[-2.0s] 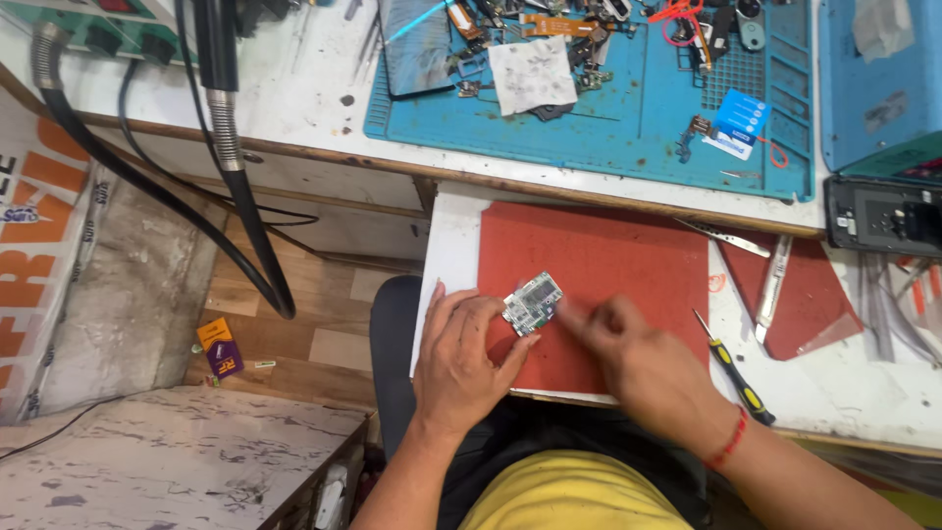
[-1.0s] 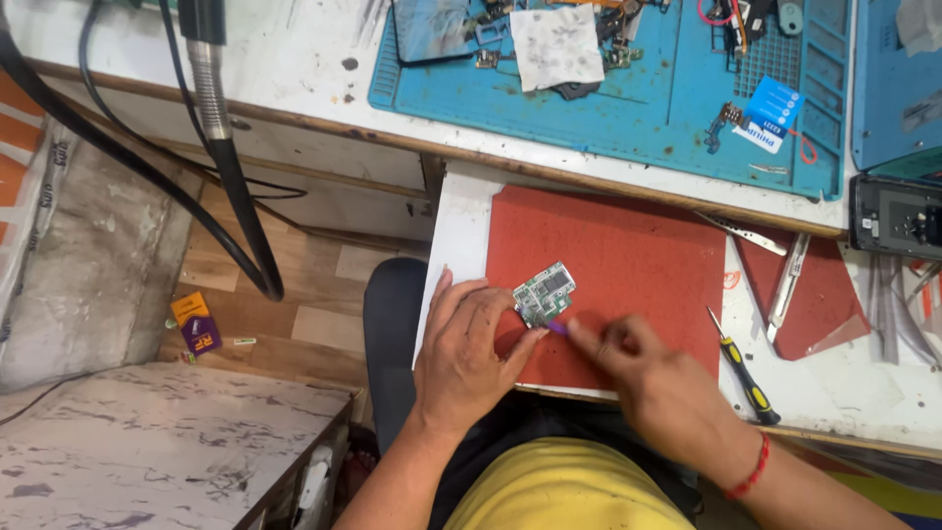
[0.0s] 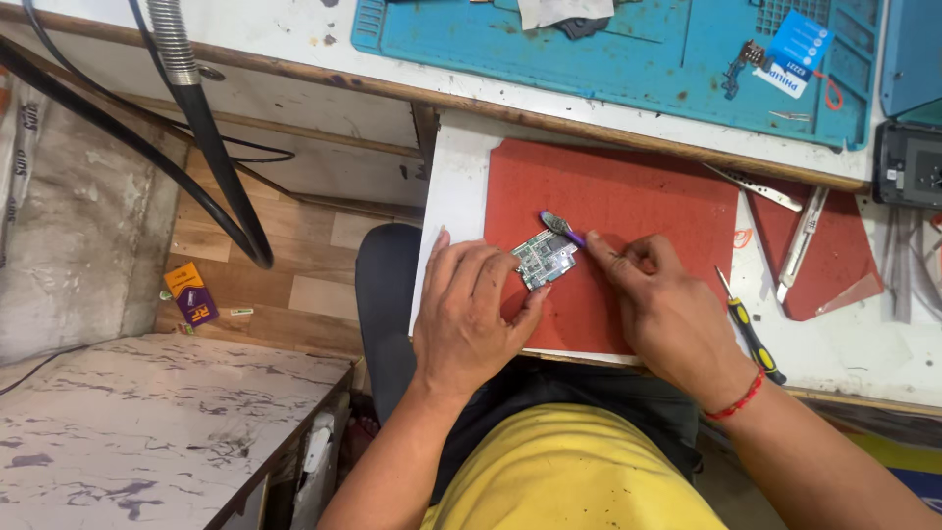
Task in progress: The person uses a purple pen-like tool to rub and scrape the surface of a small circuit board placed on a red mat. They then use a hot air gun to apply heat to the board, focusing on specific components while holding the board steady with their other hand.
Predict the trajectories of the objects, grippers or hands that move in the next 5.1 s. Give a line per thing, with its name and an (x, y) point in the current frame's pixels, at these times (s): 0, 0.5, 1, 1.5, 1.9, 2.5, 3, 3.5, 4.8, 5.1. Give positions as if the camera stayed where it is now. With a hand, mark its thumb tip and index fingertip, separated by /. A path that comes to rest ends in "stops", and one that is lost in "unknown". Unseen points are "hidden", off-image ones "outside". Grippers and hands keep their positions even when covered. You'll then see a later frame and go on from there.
purple toothbrush: (574, 237) (571, 261) (571, 285) (575, 283) (580, 260) (565, 272) (547, 265) (558, 257) (573, 261) (560, 252)
left hand: (540, 291)/(514, 260) (540, 290)/(514, 258) (541, 292)/(517, 257) (538, 292)/(514, 257) (539, 297)/(518, 257) (540, 294)/(519, 258) (540, 285)/(520, 249) (540, 283)/(518, 248) (543, 287)/(522, 247) (542, 283)/(523, 234)
right hand: (636, 290)/(593, 233) (632, 311)/(589, 255) (637, 344)/(587, 275) (632, 338)/(588, 276) (624, 311)/(594, 252) (618, 327)/(569, 264) (601, 316)/(558, 262) (615, 311)/(571, 257) (642, 298)/(577, 249) (642, 276)/(569, 246)

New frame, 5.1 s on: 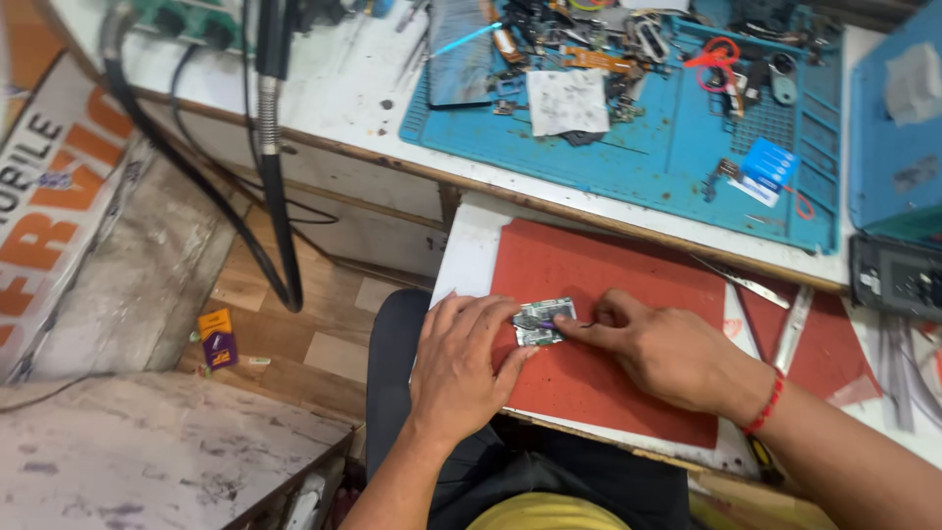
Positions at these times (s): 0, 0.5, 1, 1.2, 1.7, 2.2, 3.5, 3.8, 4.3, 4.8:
small green circuit board: (543, 321) (550, 314) (547, 317) (551, 308) (553, 317) (543, 307) (537, 307) stops
purple toothbrush: (549, 322) (553, 328) (542, 333) (541, 339) (567, 312) (564, 314) (568, 297) (551, 325) stops
left hand: (529, 349)/(513, 303) (536, 345)/(517, 291) (536, 347)/(509, 298) (535, 347)/(509, 293) (547, 346)/(529, 297) (549, 337)/(508, 306) (545, 348)/(515, 304) (538, 344)/(511, 310) stops
right hand: (624, 349)/(557, 317) (625, 359)/(560, 320) (620, 362)/(551, 325) (624, 367)/(554, 329) (634, 345)/(577, 306) (629, 352)/(573, 302) (632, 332)/(581, 291) (611, 358)/(557, 318) (614, 354)/(557, 314) (615, 364)/(560, 325)

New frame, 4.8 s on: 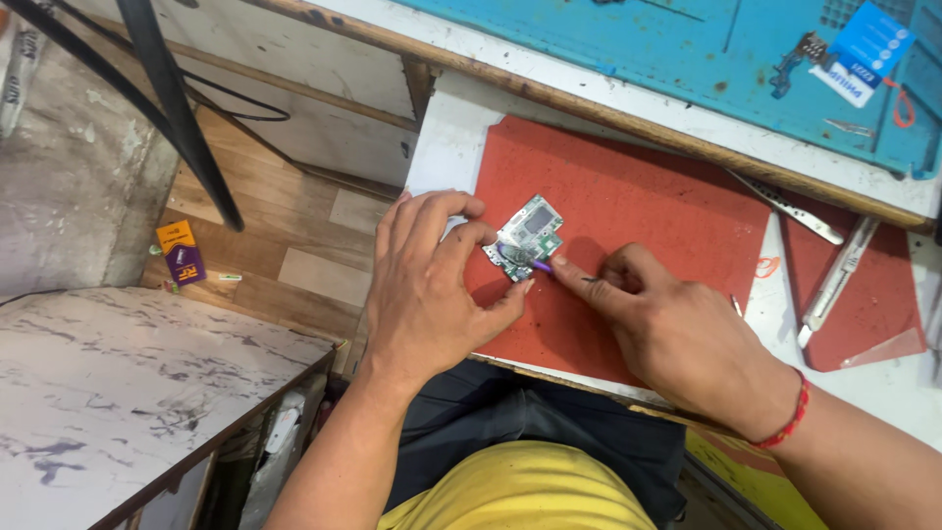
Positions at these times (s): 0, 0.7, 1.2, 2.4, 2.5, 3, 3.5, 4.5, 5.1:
small green circuit board: (524, 237) (527, 237) (528, 244) (530, 243) (529, 245) (531, 249) (530, 248) (533, 251) (538, 251)
purple toothbrush: (540, 265) (567, 233) (574, 220) (582, 213) (578, 220) (548, 266) (541, 273) (559, 235) (557, 256)
right hand: (620, 318)/(555, 265) (641, 286)/(586, 222) (647, 278)/(595, 217) (651, 272)/(601, 212) (644, 290)/(594, 220) (622, 314)/(560, 261) (627, 313)/(561, 269) (642, 294)/(578, 238) (632, 316)/(568, 250)

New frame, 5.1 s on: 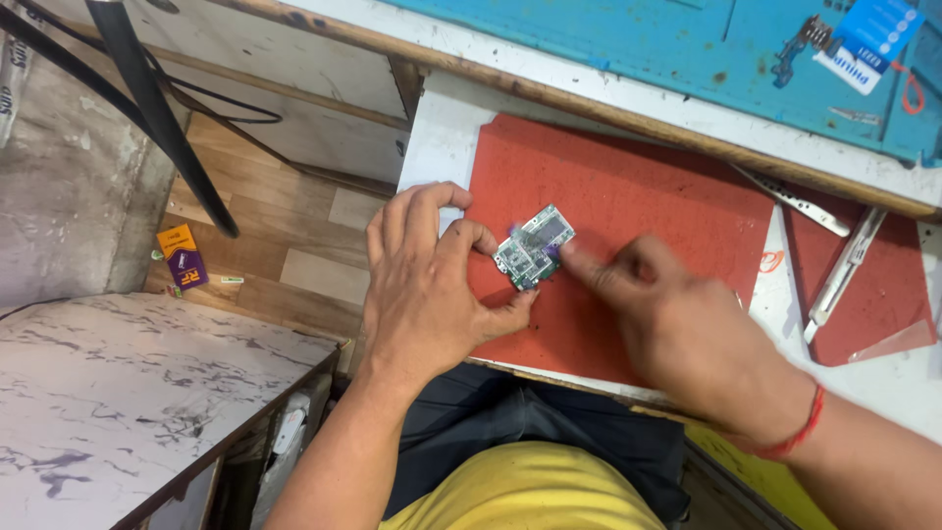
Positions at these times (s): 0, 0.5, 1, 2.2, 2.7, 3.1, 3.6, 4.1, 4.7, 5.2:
purple toothbrush: (552, 252) (569, 225) (567, 218) (538, 264) (531, 275) (555, 241) (561, 229) (552, 242) (545, 257) (563, 243)
right hand: (631, 309)/(563, 245) (641, 285)/(581, 213) (636, 277)/(586, 216) (626, 302)/(550, 256) (612, 310)/(544, 266) (630, 282)/(568, 231) (646, 280)/(579, 218) (638, 297)/(563, 233) (610, 330)/(561, 256) (611, 302)/(581, 241)

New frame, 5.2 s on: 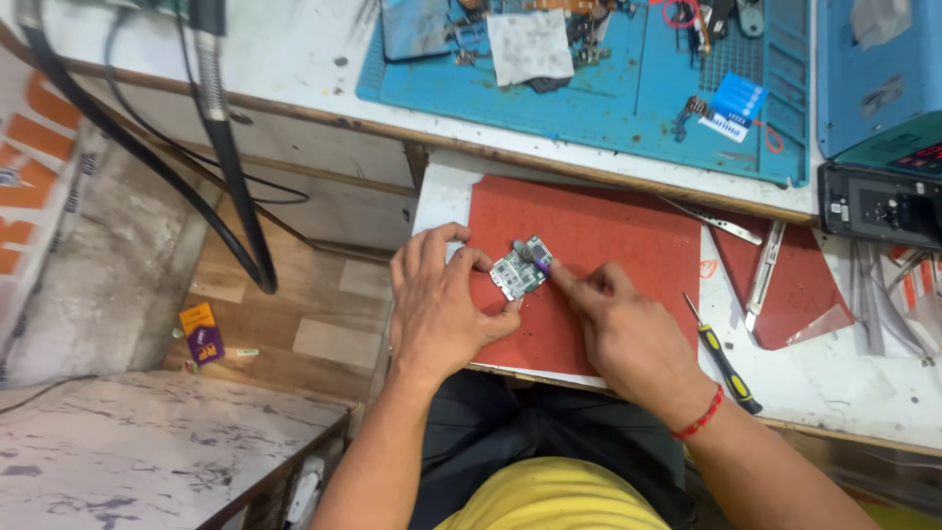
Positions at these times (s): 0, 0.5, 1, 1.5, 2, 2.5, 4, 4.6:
purple toothbrush: (542, 265) (560, 271) (551, 285) (541, 288) (535, 295) (544, 289) (546, 287) (539, 256)
right hand: (584, 310)/(555, 263) (595, 315)/(571, 267) (586, 332)/(560, 280) (604, 341)/(552, 286) (595, 341)/(545, 290) (591, 336)/(557, 287) (600, 335)/(557, 284) (595, 307)/(557, 258)

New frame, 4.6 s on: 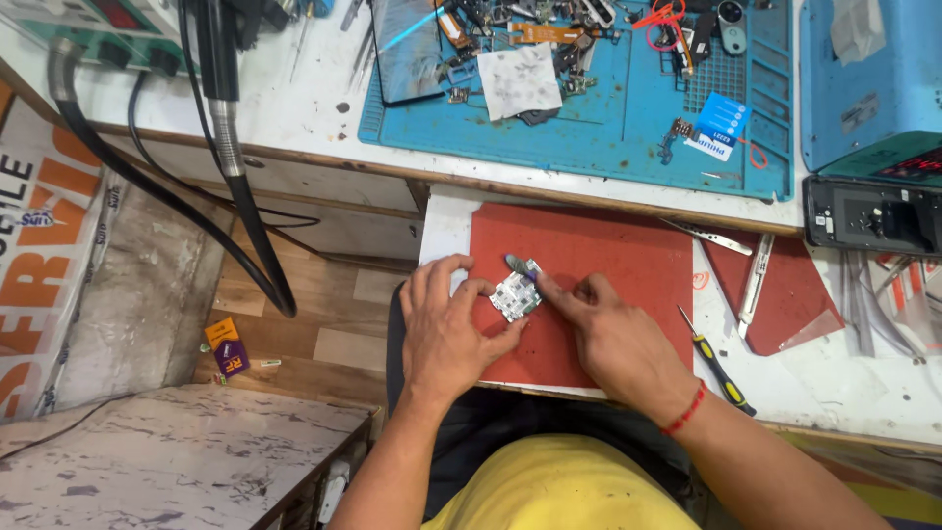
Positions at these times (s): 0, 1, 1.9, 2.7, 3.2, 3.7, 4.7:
purple toothbrush: (530, 275) (546, 290) (538, 293) (546, 297) (537, 309) (536, 302) (545, 275)
right hand: (586, 322)/(547, 277) (600, 335)/(558, 283) (590, 340)/(547, 288) (612, 336)/(556, 291) (594, 346)/(548, 303) (594, 345)/(547, 300) (592, 323)/(556, 278)

